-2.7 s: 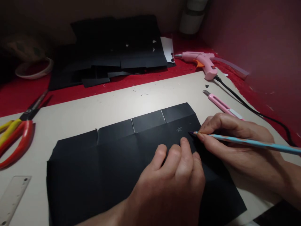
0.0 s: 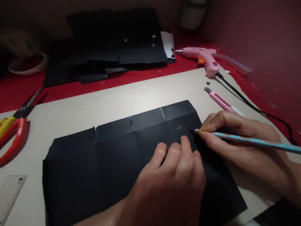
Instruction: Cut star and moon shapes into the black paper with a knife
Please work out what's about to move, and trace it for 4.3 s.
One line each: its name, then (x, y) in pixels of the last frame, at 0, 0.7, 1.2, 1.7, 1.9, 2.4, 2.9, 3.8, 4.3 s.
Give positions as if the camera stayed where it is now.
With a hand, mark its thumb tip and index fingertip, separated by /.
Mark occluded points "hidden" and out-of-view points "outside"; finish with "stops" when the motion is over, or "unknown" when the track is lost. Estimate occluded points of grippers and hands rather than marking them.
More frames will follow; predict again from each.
light blue patterned pencil: (249, 141) (250, 141) (249, 142) (248, 140) (248, 140) (248, 141) (249, 142) (249, 146) (248, 148)
right hand: (199, 132)/(204, 139) (197, 132)/(202, 137) (199, 132)/(203, 139) (198, 131)/(203, 137) (199, 131)/(203, 136) (202, 132)/(205, 139) (204, 132)/(206, 140) (209, 134)/(209, 142) (208, 136)/(210, 146)

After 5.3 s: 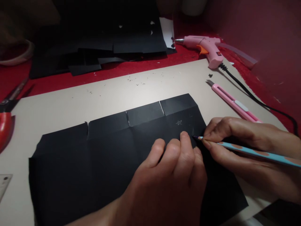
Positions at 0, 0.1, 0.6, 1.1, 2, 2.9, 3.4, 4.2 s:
light blue patterned pencil: (253, 152) (252, 149) (252, 148) (253, 143) (250, 136) (249, 136) stops
right hand: (209, 141)/(213, 153) (209, 138)/(214, 151) (210, 136)/(213, 148) (209, 134)/(216, 144) (202, 126)/(204, 134) (205, 127)/(207, 135) (206, 126)/(209, 134) (203, 126)/(206, 135)

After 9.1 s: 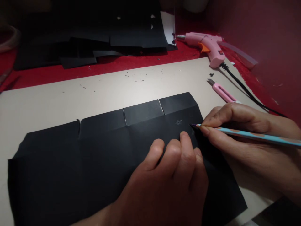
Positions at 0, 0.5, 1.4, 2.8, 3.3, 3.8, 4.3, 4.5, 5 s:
light blue patterned pencil: (250, 135) (254, 128) (261, 137) (234, 144) (231, 88) stops
pink utility knife: (227, 96) (227, 96) (227, 96) (227, 96) (227, 96) (268, 86) hidden hidden (267, 130)
left hand: (195, 175)/(196, 150) (195, 175)/(198, 152) (199, 177)/(197, 151) (181, 172)/(196, 148) (178, 166)/(193, 147) (181, 164)/(194, 147) (183, 164)/(195, 146) (181, 165)/(193, 146) (180, 165)/(194, 146)
right hand: (203, 128)/(205, 133) (207, 123)/(214, 129) (210, 129)/(217, 138) (215, 113)/(206, 119) (237, 88)/(226, 81) (230, 94)/(226, 79) outside (279, 172)/outside (236, 116)/(232, 108)

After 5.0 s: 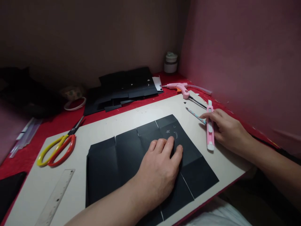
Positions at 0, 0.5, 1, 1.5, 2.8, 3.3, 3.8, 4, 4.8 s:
pink utility knife: (210, 127) (243, 123) (233, 116) (224, 107) (206, 125) (201, 128) (201, 129) (200, 129) (199, 132)
left hand: (173, 160)/(180, 146) (173, 157)/(181, 146) (172, 162)/(180, 146) (172, 162)/(181, 146) (185, 153)/(181, 134) (186, 155)/(181, 134) (187, 155)/(180, 135) (187, 155)/(180, 135) (189, 153)/(182, 138)
right hand: (202, 124)/(198, 119) (201, 120)/(200, 127) (192, 114)/(195, 115) (183, 113)/(185, 111) (180, 125)/(181, 127) (179, 128)/(181, 128) (179, 128)/(180, 128) (179, 129)/(180, 128) (181, 130)/(181, 131)

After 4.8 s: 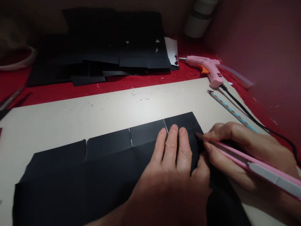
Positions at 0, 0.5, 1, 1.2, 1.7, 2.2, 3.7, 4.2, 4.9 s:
right hand: (207, 144)/(210, 148) (209, 143)/(210, 147) (208, 143)/(211, 148) (207, 143)/(211, 148) (209, 144)/(212, 149) (208, 143)/(212, 150) (208, 143)/(210, 147) (209, 147)/(215, 154) (208, 143)/(209, 142)

